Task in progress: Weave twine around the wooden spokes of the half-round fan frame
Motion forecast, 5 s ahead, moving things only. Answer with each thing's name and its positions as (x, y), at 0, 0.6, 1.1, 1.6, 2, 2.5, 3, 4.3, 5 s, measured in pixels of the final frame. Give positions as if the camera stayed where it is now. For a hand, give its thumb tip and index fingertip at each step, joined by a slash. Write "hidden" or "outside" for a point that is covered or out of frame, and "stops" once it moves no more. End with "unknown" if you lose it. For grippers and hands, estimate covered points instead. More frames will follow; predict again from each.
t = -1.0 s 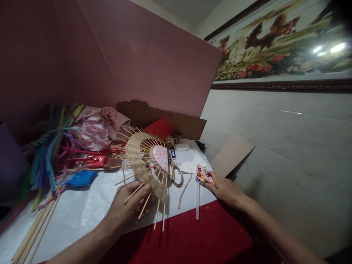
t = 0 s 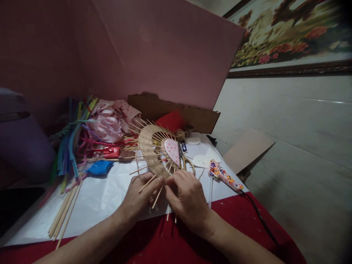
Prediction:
left hand: (164, 178)/(162, 190) (162, 177)/(161, 193) (163, 177)/(159, 194) (162, 177)/(157, 193) (162, 177)/(159, 190) (162, 177)/(162, 189) (165, 178)/(159, 195) (167, 184)/(159, 199) (164, 181)/(158, 194)
right hand: (169, 185)/(169, 189) (169, 187)/(169, 191) (169, 189)/(168, 193) (170, 193)/(165, 191) (172, 194)/(164, 189) (173, 190)/(169, 188) (162, 211)/(157, 210) (163, 211)/(159, 211) (176, 187)/(170, 185)

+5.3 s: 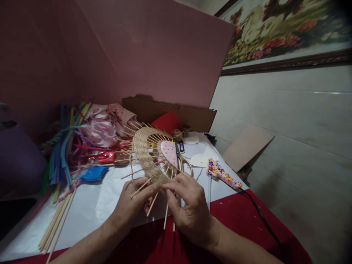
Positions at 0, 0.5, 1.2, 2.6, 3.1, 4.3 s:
left hand: (160, 184)/(153, 198) (159, 184)/(153, 198) (160, 184)/(153, 198) (160, 187)/(162, 195) stops
right hand: (170, 192)/(163, 191) (170, 191)/(161, 187) (169, 192)/(160, 188) (166, 193)/(153, 182) (165, 193)/(152, 183) (178, 185)/(168, 190)

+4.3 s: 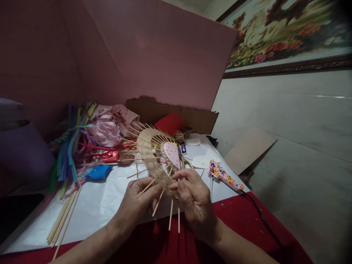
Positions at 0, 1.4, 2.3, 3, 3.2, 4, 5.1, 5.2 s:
left hand: (163, 185)/(163, 195) (173, 192)/(176, 195) (168, 191)/(169, 198) (170, 191)/(169, 201) (169, 191)/(168, 201) (169, 189)/(170, 193) (170, 188)/(173, 187) (169, 187)/(169, 192)
right hand: (181, 184)/(170, 189) (179, 171)/(179, 181) (175, 189)/(173, 192) (175, 190)/(175, 193) (174, 189)/(174, 193) (174, 190)/(173, 193) (172, 188)/(172, 192) (177, 184)/(176, 188)

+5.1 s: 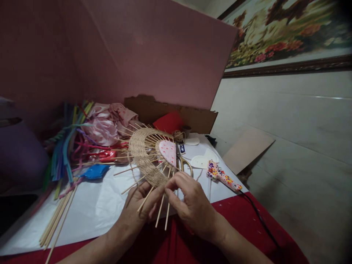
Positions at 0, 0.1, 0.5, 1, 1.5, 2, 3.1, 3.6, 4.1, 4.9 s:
floral hot glue gun: (219, 175) (219, 175) (219, 175) (221, 173) (223, 170) (222, 173) (222, 172) (227, 173) (228, 175) (232, 167)
white half-round paper cutout: (199, 161) (199, 161) (199, 161) (199, 161) (208, 162) (206, 168) (204, 171) (206, 173) stops
short piece of twine: (199, 175) (199, 175) (199, 175) (199, 175) (198, 193) (202, 195) (205, 202) (208, 210) (207, 206) (206, 200)
left hand: (168, 190)/(170, 188) (166, 188)/(167, 193) (165, 186)/(165, 195) (166, 187)/(166, 190) (169, 187)/(167, 193) (169, 187)/(166, 196) stops
right hand: (169, 190)/(169, 193) (174, 185)/(173, 189) (223, 172)/(224, 167) (220, 178)/(219, 172) (225, 178)/(224, 171) (226, 180)/(225, 172) (230, 179)/(224, 170) (239, 181)/(230, 172) (234, 181)/(228, 172) (232, 172)/(227, 164)

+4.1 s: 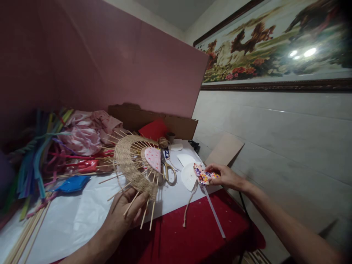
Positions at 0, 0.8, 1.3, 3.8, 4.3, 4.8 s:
floral hot glue gun: (205, 175) (207, 168) (219, 161) (209, 159) (207, 157) (209, 158)
right hand: (211, 181)/(206, 173) (209, 173)/(205, 167) (209, 167)/(207, 162) (198, 163)/(199, 163) stops

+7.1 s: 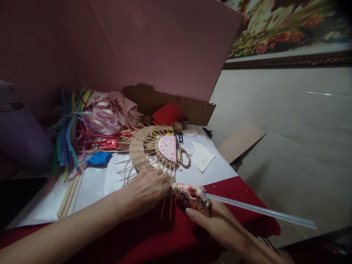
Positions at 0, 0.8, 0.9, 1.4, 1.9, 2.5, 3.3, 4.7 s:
floral hot glue gun: (193, 199) (191, 198) (190, 197) (191, 190) (190, 187) (190, 187) (190, 188) (223, 166)
left hand: (166, 190)/(164, 193) (167, 185)/(162, 190) (167, 185)/(163, 190) (172, 186)/(165, 188) (172, 184)/(165, 186) (171, 184)/(165, 187) (169, 183)/(164, 187) (164, 182)/(163, 188)
right hand: (188, 209)/(182, 202) (186, 209)/(185, 212) (186, 208)/(185, 211) (188, 202)/(187, 207) (187, 199)/(191, 206) (186, 197)/(191, 205) (187, 200)/(188, 205) (216, 171)/(214, 167)

